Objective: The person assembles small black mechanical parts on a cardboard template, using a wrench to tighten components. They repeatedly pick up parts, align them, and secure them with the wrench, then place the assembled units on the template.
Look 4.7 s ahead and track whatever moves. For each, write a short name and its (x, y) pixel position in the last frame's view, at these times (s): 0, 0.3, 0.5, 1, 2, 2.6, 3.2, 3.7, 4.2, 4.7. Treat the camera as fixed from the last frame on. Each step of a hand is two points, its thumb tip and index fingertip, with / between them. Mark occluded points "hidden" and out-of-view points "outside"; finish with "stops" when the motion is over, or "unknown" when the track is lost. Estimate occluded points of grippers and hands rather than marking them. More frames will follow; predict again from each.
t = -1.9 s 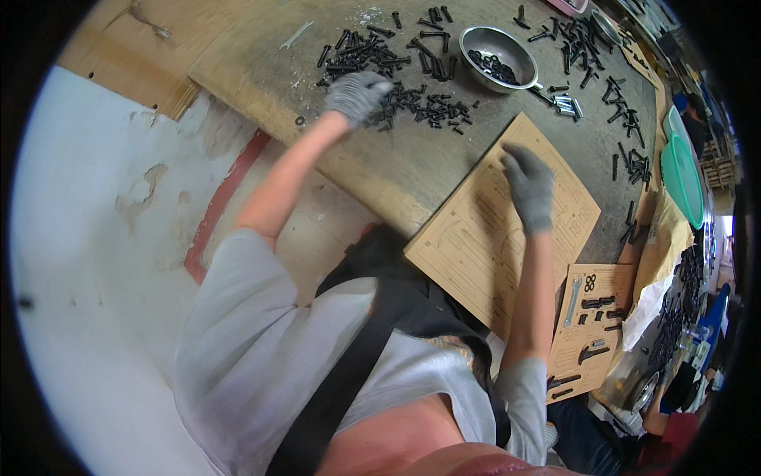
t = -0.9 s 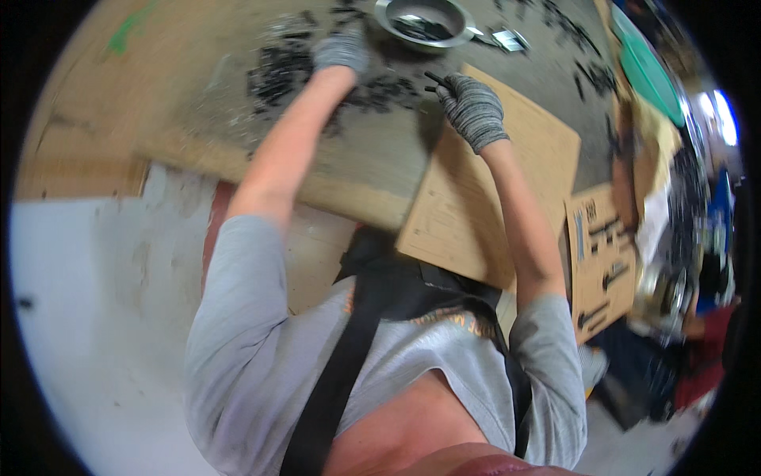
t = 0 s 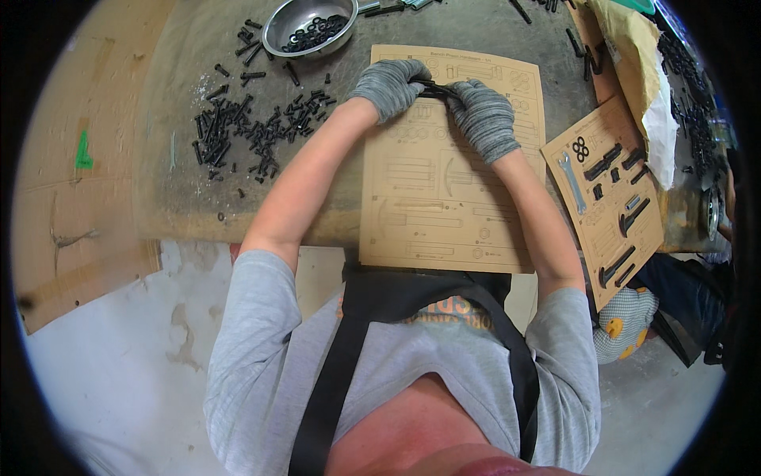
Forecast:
pair of long black bolts: (445, 92) (482, 107) (477, 116) (487, 108) (478, 96) stops
handful of short black screws: (266, 140) (266, 140) (266, 140) (266, 140) hidden (272, 125) (276, 106) (448, 169) (445, 162) (445, 162)
left hand: (423, 87)/(425, 77) (455, 120)/(455, 108) (451, 124)/(444, 116) (429, 102)/(422, 79) (302, 103)/(288, 93) (280, 115)/(268, 111) (292, 93)/(289, 93) (452, 140)/(447, 131) (433, 120)/(418, 106) (465, 128)/(454, 114)
right hand: (452, 99)/(454, 92) (485, 114)/(487, 104) (489, 121)/(488, 112) (489, 113)/(492, 104) (511, 106)/(512, 79) (494, 136)/(488, 122) (518, 140)/(513, 131) (490, 147)/(489, 137) (452, 129)/(456, 124) (481, 117)/(483, 113)

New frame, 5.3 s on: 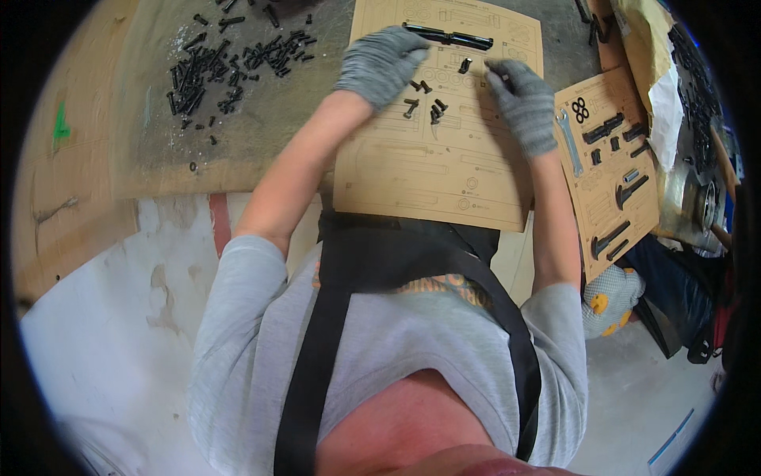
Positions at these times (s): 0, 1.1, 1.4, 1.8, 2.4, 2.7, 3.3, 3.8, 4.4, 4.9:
handful of short black screws: (426, 104) (459, 67) (458, 65) (461, 66) (461, 58) stops
left hand: (425, 57)/(422, 49) (459, 77)/(456, 56) (458, 84)/(456, 55) (458, 80)/(454, 59) (459, 69)/(457, 54) (441, 56)/(443, 42) (433, 76)/(425, 64) (412, 62)/(405, 53) (409, 106)/(395, 97) (409, 62)/(397, 53)
right hand: (478, 77)/(480, 67) (472, 64)/(472, 58) (465, 65)/(468, 57) (472, 65)/(474, 60) (473, 63)/(474, 55) (476, 64)/(479, 57) (441, 112)/(450, 108) (431, 60)/(430, 56) (438, 112)/(445, 105) (425, 49)/(420, 41)

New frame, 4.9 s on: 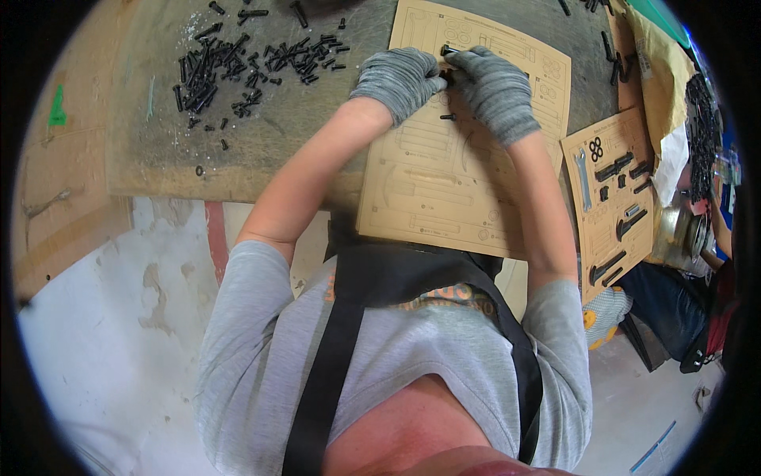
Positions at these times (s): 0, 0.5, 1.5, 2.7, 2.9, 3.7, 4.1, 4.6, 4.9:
silver open-end wrench: (151, 95) (151, 95) (151, 95) (160, 86) (176, 76) (143, 52) (206, 37) (485, 155) (506, 156)
left hand: (441, 84)/(427, 71) (447, 88)/(446, 70) (483, 99)/(471, 86) (163, 95)/(158, 101) (163, 89)/(161, 91) (147, 62)/(146, 64) (225, 54)/(242, 42) (460, 157)/(456, 149) (487, 167)/(483, 176)
right hand: (458, 72)/(453, 63) (461, 78)/(462, 73) (502, 103)/(508, 96) (277, 127)/(275, 113) (272, 126)/(272, 119) (281, 126)/(285, 120) (269, 92)/(273, 68) (507, 157)/(503, 155) (515, 162)/(523, 131)

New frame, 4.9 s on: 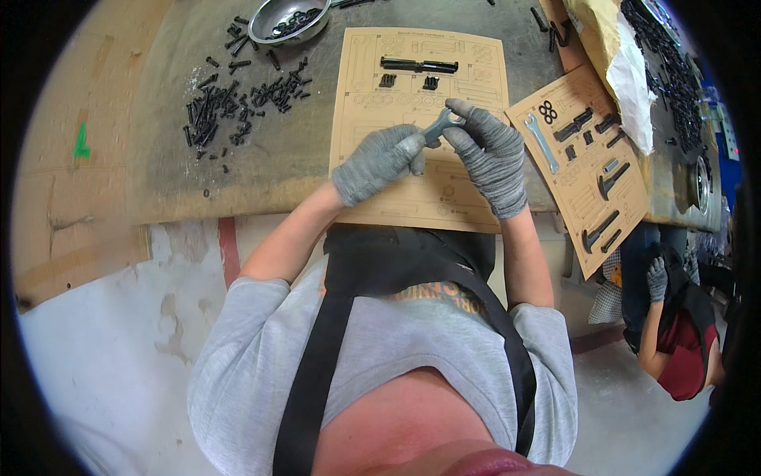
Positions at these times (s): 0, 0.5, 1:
silver open-end wrench: (436, 127) (390, 97) (352, 61)
left hand: (422, 141)/(429, 155) (393, 115)/(403, 114) (374, 92)/(357, 89)
right hand: (447, 131)/(448, 103) (417, 84)/(413, 74) (371, 41)/(370, 38)

